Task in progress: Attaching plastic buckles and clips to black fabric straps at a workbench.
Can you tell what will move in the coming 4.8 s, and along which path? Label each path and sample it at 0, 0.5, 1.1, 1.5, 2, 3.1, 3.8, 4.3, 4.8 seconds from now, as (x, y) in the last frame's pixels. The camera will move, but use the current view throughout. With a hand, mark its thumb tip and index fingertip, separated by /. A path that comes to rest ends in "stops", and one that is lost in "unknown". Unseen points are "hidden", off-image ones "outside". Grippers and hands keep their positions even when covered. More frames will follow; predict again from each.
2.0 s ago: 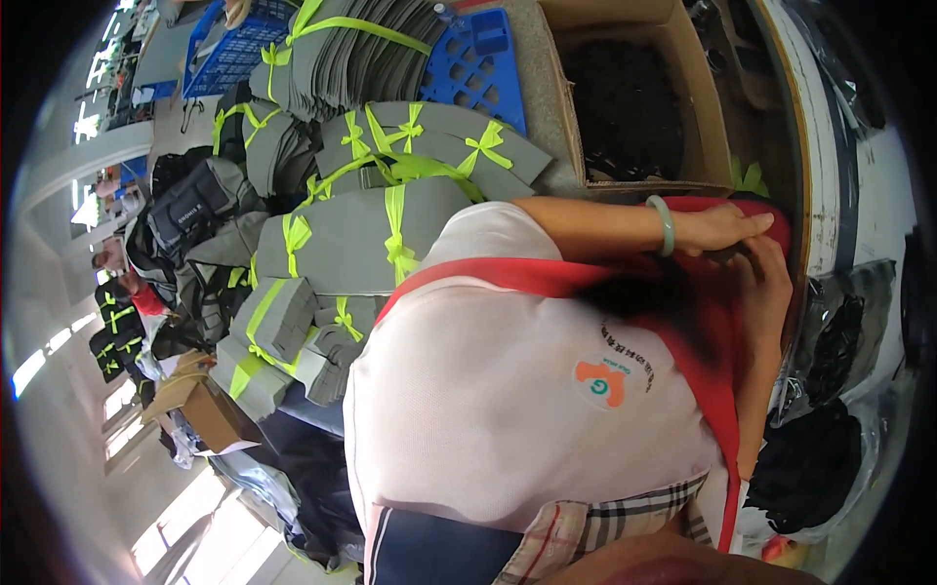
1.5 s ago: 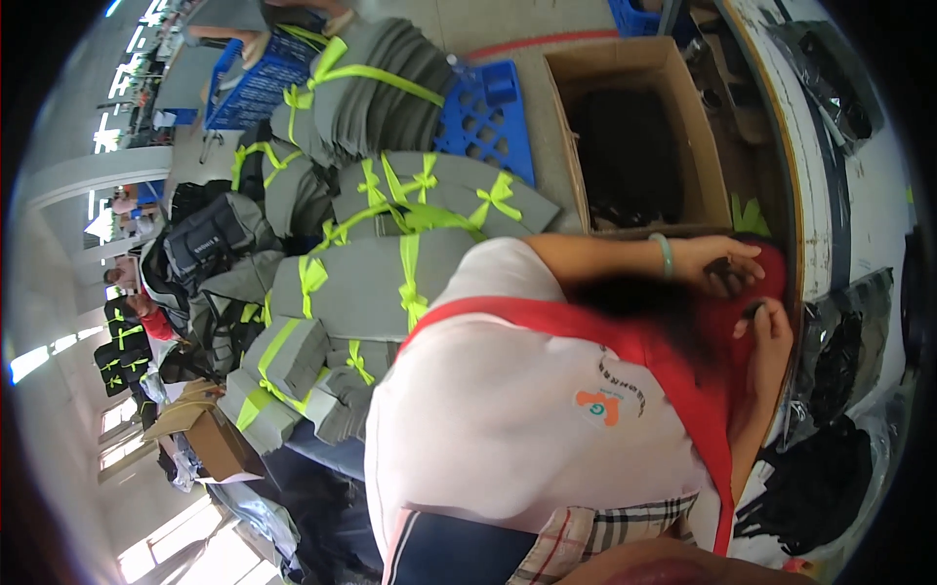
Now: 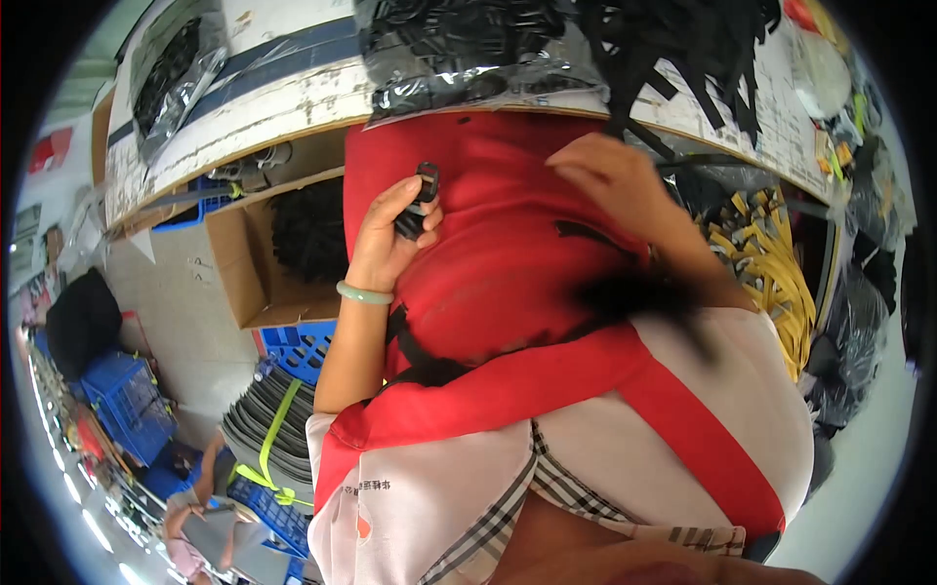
black plastic buckle: (426, 180) (446, 175) (469, 155) (460, 154) (450, 159) (325, 249) hidden hidden hidden
black fabric strap: (644, 139) (636, 131) (505, 199) (510, 197) (470, 189) (349, 213) hidden hidden hidden
black plastic buckle: hidden hidden hidden hidden hidden hidden (425, 172) (406, 175) (456, 180)
left hand: (411, 182)/(423, 190) (434, 178)/(450, 184) (466, 176)/(470, 162) (465, 175)/(461, 158) (438, 158)/(450, 159) (307, 257)/(307, 241) (421, 195)/(426, 176) (399, 175)/(410, 165) (447, 178)/(459, 192)
right hand: (570, 168)/(559, 154) (641, 127)/(621, 102) (485, 169)/(493, 197) (483, 144)/(474, 167) (474, 163)/(468, 145) (409, 155)/(412, 163) (438, 172)/(434, 184) (666, 104)/(679, 100) (676, 96)/(668, 76)

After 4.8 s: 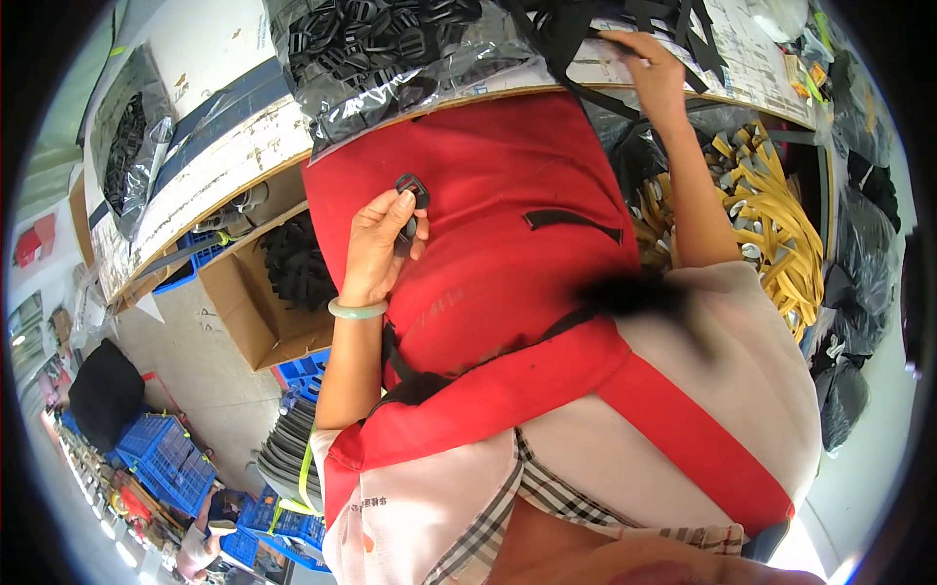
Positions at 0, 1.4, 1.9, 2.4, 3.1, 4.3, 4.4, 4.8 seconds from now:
black plastic buckle: (413, 192) (428, 173) (410, 170) (407, 170) (398, 204) hidden hidden hidden
black fabric strap: (615, 39) (478, 201) (447, 199) (436, 194) (425, 220) hidden hidden hidden
black plastic buckle: hidden hidden hidden hidden hidden (351, 245) (375, 215) (369, 195)
left hand: (404, 192)/(419, 203) (430, 192)/(424, 179) (402, 180)/(416, 175) (399, 179)/(402, 168) (379, 225)/(385, 212) (382, 256)/(348, 204) (386, 242)/(368, 201) (361, 189)/(368, 189)
right hand: (626, 51)/(611, 31) (423, 153)/(415, 139) (428, 168)/(419, 165) (426, 183)/(428, 157) (412, 174)/(414, 185) (355, 240)/(365, 245) (377, 209)/(383, 216) (480, 139)/(477, 130)

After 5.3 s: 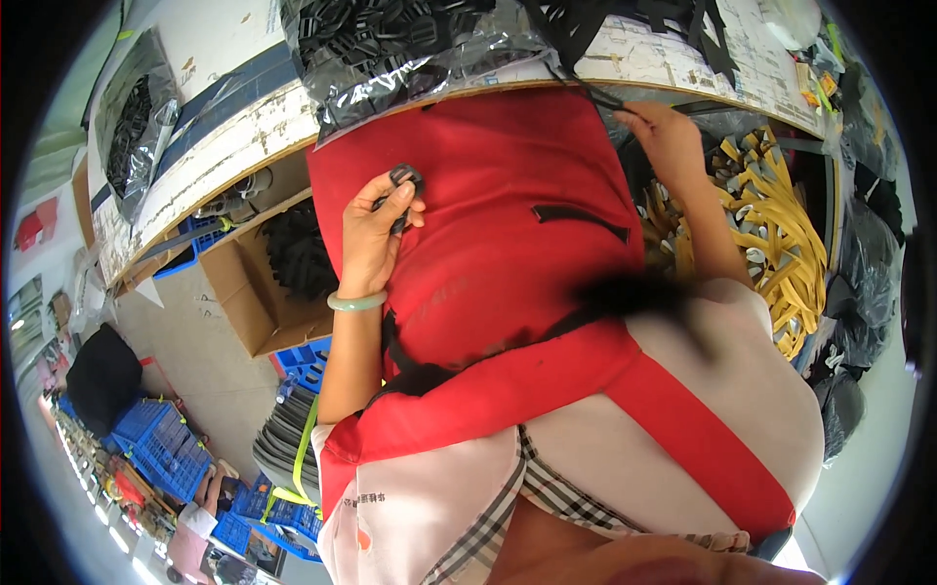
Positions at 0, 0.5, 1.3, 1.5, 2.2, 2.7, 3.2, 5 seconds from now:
black plastic buckle: (406, 180) (426, 171) (431, 167) (431, 170) (427, 173) (422, 173) (416, 176) (431, 180)
black fabric strap: (600, 97) (463, 223) (481, 185) (469, 179) (468, 187) (445, 185) (438, 189) (412, 155)
left hand: (405, 186)/(410, 176) (423, 189)/(430, 183) (432, 187)/(429, 177) (432, 188)/(428, 181) (425, 192)/(425, 181) (405, 172)/(414, 167) (406, 179)/(410, 170) (423, 178)/(437, 178)
right hand: (623, 126)/(628, 112) (451, 205)/(446, 212) (461, 162)/(455, 149) (452, 158)/(447, 145) (440, 162)/(430, 163) (442, 175)/(439, 163) (437, 189)/(431, 162) (478, 212)/(481, 207)

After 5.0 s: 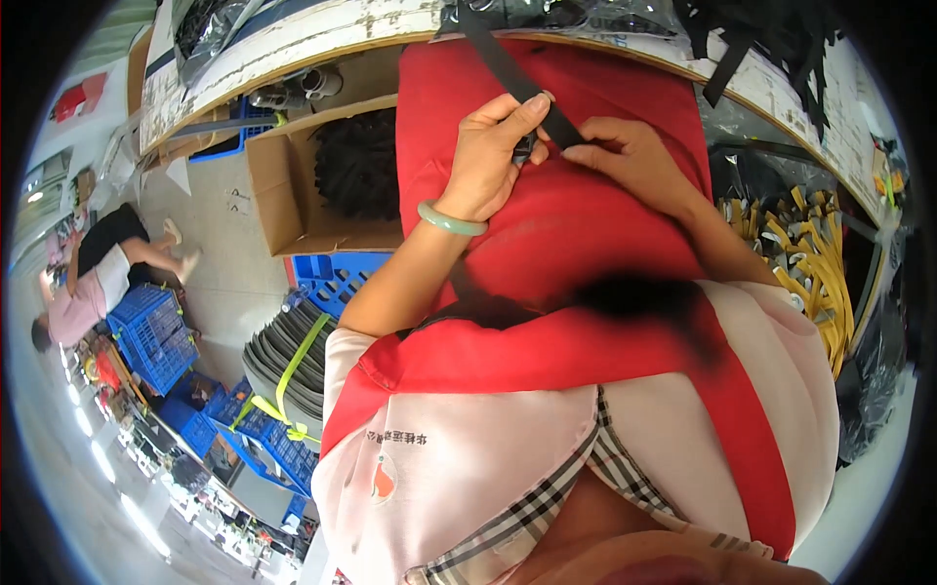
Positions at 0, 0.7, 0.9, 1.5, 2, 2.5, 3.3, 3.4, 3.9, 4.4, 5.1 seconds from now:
black plastic buckle: (543, 107) (530, 121) (522, 101) (540, 87) (539, 93) (501, 91) hidden hidden hidden hidden hidden
black fabric strap: (520, 83) (604, 72) (553, 141) (576, 105) (461, 67) (520, 109) (378, 171) (345, 177) hidden hidden hidden
black plastic buckle: hidden hidden hidden hidden hidden hidden hidden (255, 232) (474, 88) hidden hidden
black fabric strap: hidden hidden hidden hidden hidden hidden hidden hidden (664, 87) (517, 119) (488, 105)
left hand: (538, 101)/(549, 107) (524, 132)/(539, 129) (519, 120)/(532, 112) (529, 111)/(526, 95) (518, 106)/(524, 94) (484, 85)/(497, 84) (281, 196)/(274, 176) (257, 219)/(245, 200) (475, 98)/(490, 82) (486, 110)/(500, 112) (390, 78)/(400, 82)
right hand: (576, 155)/(577, 153) (623, 75)/(612, 77) (546, 113)/(540, 133) (568, 87)/(549, 83) (556, 81)/(544, 83) (529, 105)/(547, 119) (574, 104)/(571, 103) (627, 113)/(622, 104) (674, 90)/(662, 76) (519, 97)/(510, 93) (480, 78)/(487, 84)

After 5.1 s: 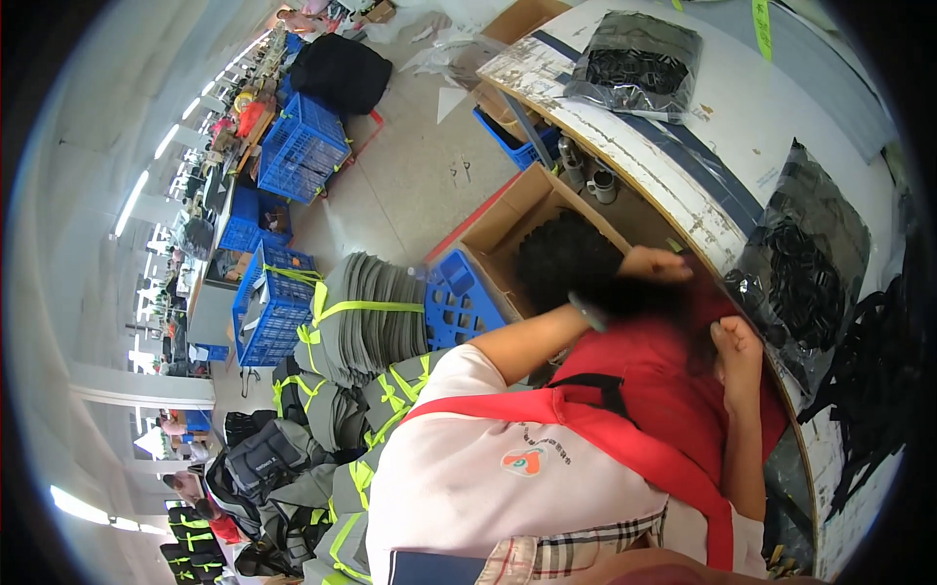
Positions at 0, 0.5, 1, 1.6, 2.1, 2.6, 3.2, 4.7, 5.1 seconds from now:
black plastic buckle: hidden (718, 318) (715, 308) (714, 304) (712, 311) (723, 318) (698, 333) hidden hidden
black fabric strap: (703, 344) (722, 342) (710, 346) (702, 325) (720, 321) (712, 339) (709, 323) hidden hidden
handful of black plastic buckles: hidden hidden hidden hidden hidden hidden hidden (784, 275) (737, 343)
left hand: (683, 273)/(683, 280) (709, 319)/(708, 314) (707, 317)/(713, 307) (703, 308)/(710, 304) (708, 301)/(712, 304) (717, 323)/(725, 314) (688, 326)/(696, 318) (804, 281)/(808, 269) (744, 371)/(762, 348)
right hand: (715, 327)/(714, 333) (726, 321)/(721, 333) (730, 317)/(721, 327) (727, 316)/(719, 316) (741, 322)/(733, 322) (727, 325)/(719, 333) (724, 317)/(714, 321) (718, 357)/(715, 344) (753, 350)/(748, 359)

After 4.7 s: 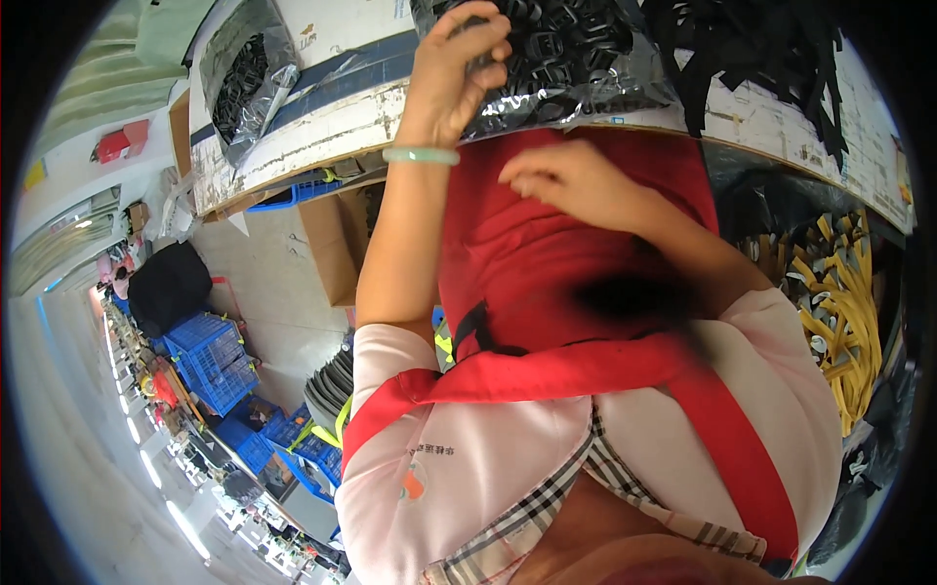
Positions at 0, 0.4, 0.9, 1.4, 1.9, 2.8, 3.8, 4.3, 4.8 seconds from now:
handful of black plastic buckles: (480, 53) (524, 160) (525, 222) (546, 228) (534, 226) (520, 196) (498, 194) (502, 195) (516, 215)
black plastic buckle: hidden hidden (557, 189) (587, 227) (577, 220) (569, 183) (528, 161) (536, 156) (532, 167)
black fabric strap: hidden hidden hidden (695, 104) (699, 106) (594, 165) (587, 213) (589, 209) (557, 184)
left hand: (504, 27)/(497, 11) (563, 172)/(554, 130) (547, 189)/(554, 168) (577, 228)/(582, 226) (570, 222)/(571, 219) (559, 189)/(556, 183) (534, 173)/(529, 164) (531, 178)/(525, 165) (522, 168)/(532, 167)
right hand: (526, 191)/(514, 180) (543, 149)/(554, 157) (571, 175)/(573, 189) (704, 82)/(701, 71) (710, 88)/(704, 73) (596, 176)/(588, 151) (560, 162)/(554, 178) (555, 152)/(543, 164) (563, 182)/(547, 172)

